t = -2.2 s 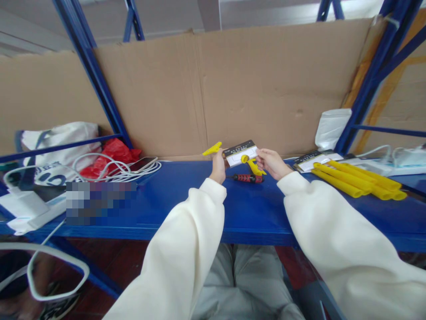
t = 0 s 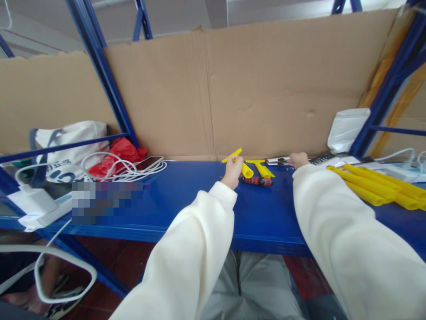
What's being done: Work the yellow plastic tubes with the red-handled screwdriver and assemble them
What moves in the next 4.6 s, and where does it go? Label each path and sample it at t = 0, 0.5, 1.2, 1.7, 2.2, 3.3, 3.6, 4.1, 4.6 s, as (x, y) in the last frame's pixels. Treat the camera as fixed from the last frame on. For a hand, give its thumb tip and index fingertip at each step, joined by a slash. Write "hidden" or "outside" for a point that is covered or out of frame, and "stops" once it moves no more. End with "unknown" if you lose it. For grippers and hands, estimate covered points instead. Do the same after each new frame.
yellow T-shaped plastic tube: (240, 164) (241, 166) (237, 171) (235, 173) stops
red-handled screwdriver: (256, 181) (256, 181) (255, 181) (254, 177) (276, 157) (279, 154) stops
left hand: (242, 159)/(241, 154) (243, 161)/(236, 154) (242, 165)/(241, 160) (241, 169)/(241, 166) (240, 173)/(242, 170) (242, 170)/(243, 168) (242, 170)/(243, 168) (244, 172)/(243, 170) (244, 173)/(244, 170)
right hand: (283, 151)/(283, 153) (285, 153)/(284, 150) (266, 183)/(273, 181) (264, 181)/(268, 179) (283, 142)/(290, 150) (290, 143)/(295, 149) (287, 145)/(292, 149) unknown

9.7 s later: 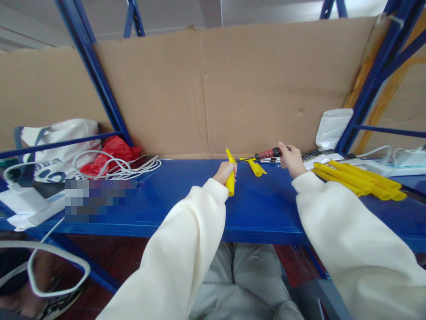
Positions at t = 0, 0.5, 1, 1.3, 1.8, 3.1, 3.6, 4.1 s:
yellow T-shaped plastic tube: (231, 173) (231, 173) (232, 174) (232, 174) (233, 173) (244, 177) (240, 175) (241, 175)
red-handled screwdriver: (269, 154) (269, 154) (271, 153) (265, 160) (250, 179) stops
left hand: (236, 172)/(235, 168) (237, 172)/(235, 168) (237, 172)/(236, 168) (238, 171)/(236, 168) (239, 171)/(238, 168) (251, 178)/(254, 172) (246, 173)/(245, 168) (246, 175)/(247, 169)
right hand: (275, 140)/(279, 148) (274, 142)/(279, 148) (279, 141)/(282, 144) (272, 148)/(276, 152) (253, 181)/(258, 178) (254, 164)/(260, 164) (282, 163)/(283, 164) (286, 166)/(283, 167)

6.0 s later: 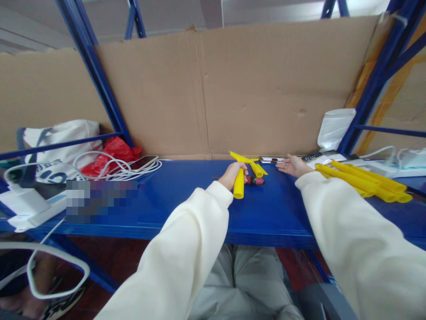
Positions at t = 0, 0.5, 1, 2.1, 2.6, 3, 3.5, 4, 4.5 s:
yellow T-shaped plastic tube: (240, 175) (240, 176) (240, 176) (240, 176) (240, 175) (240, 175) (240, 176) (239, 176) (231, 175)
left hand: (246, 168)/(248, 166) (247, 168)/(246, 167) (246, 169)/(246, 167) (246, 169)/(245, 167) (245, 170)/(246, 166) (245, 169)/(245, 166) (246, 169)/(246, 166) (245, 170)/(246, 166) (235, 166)/(229, 159)
right hand: (287, 155)/(276, 158) (287, 155)/(282, 154) (289, 169)/(280, 163) (290, 166)/(286, 166) (291, 169)/(283, 169) unknown

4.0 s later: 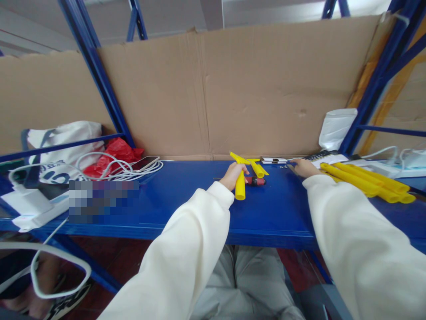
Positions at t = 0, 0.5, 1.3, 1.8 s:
yellow T-shaped plastic tube: (240, 177) (232, 176) (229, 176) (228, 175)
red-handled screwdriver: (252, 180) (252, 180) (247, 181) (255, 164)
left hand: (246, 171)/(247, 166) (236, 167)/(230, 160) (234, 168)/(224, 158) (233, 169)/(224, 158)
right hand: (289, 165)/(287, 162) (264, 163)/(266, 168) (253, 187)/(260, 186) (260, 152)/(267, 159)

